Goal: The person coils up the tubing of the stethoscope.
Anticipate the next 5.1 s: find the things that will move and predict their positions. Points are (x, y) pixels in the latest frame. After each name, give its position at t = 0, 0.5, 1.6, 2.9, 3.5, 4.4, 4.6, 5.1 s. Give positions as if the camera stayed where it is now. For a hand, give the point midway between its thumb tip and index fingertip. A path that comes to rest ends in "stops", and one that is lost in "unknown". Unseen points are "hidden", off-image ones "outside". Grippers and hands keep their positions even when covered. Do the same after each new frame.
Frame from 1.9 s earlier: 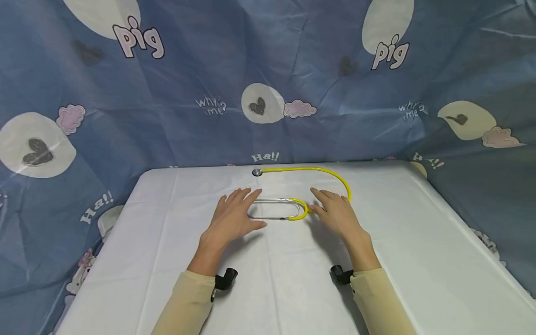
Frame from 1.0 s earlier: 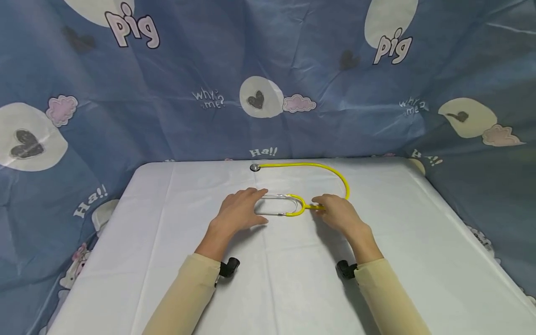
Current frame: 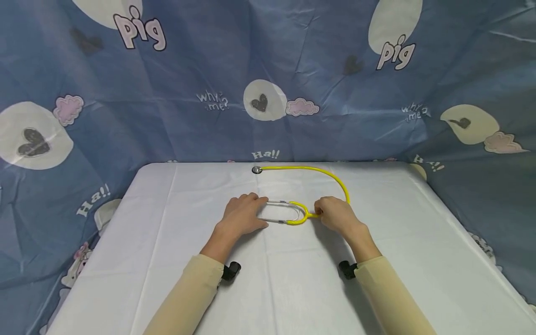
yellow stethoscope: (302, 207) (303, 204) (299, 202) (294, 206) (301, 215) (303, 220) (304, 218) (303, 205)
left hand: (262, 212) (263, 211) (259, 213) (256, 218) (266, 225) (277, 227) (278, 225) (278, 215)
right hand: (318, 216) (315, 215) (314, 213) (300, 207) (284, 204) stops

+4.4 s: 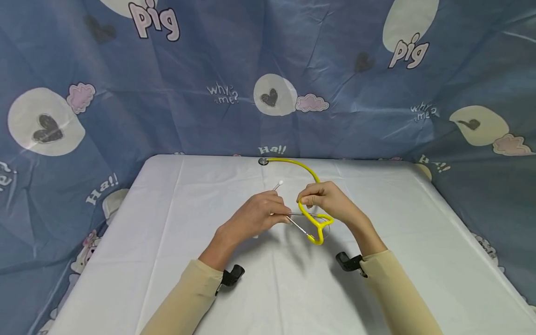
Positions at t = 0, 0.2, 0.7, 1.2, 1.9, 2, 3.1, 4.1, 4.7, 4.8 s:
yellow stethoscope: (312, 216) (312, 213) (311, 201) (302, 186) (290, 179) (291, 179) (290, 184) (298, 202) (302, 205) (304, 207)
left hand: (285, 222) (286, 220) (286, 210) (280, 199) (271, 190) (270, 190) (270, 197) (279, 210) (281, 214) (283, 215)
right hand: (293, 202) (293, 202) (292, 201) (285, 204) (276, 208) (277, 209) (291, 211) (293, 197) stops

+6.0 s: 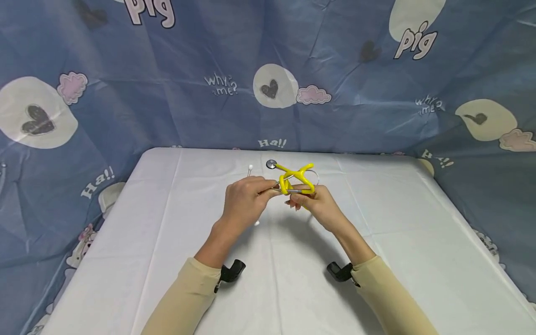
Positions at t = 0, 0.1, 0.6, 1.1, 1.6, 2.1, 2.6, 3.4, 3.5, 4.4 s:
yellow stethoscope: (291, 180) (286, 177) (280, 178) (281, 184) (289, 199) (297, 205) (302, 208) (292, 187) (286, 180) (274, 179)
left hand: (275, 189) (271, 188) (265, 187) (266, 193) (272, 209) (278, 215) (286, 214) (276, 192) (273, 189) (259, 187)
right hand: (283, 195) (281, 198) (277, 210) (284, 207) (286, 195) (289, 190) (293, 194) (285, 197) (284, 199) (278, 216)

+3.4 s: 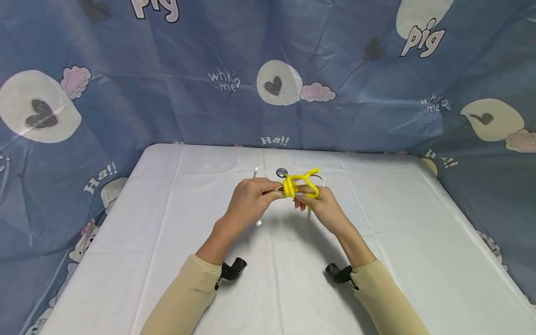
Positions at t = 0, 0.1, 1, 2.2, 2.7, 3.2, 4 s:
yellow stethoscope: (295, 185) (288, 179) (277, 177) (302, 209) (306, 212) (299, 192) (277, 177)
left hand: (279, 190) (276, 187) (262, 185) (285, 214) (288, 215) (284, 196) (263, 183)
right hand: (287, 195) (286, 197) (281, 214) (299, 185) (301, 189) (300, 201) (286, 207)

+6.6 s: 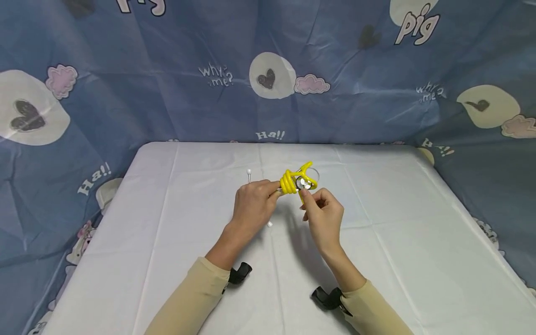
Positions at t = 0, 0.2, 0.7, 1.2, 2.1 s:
yellow stethoscope: (292, 181) (294, 183) (298, 188) (297, 192) (290, 200)
left hand: (277, 190) (280, 191) (282, 196) (281, 199) (274, 204)

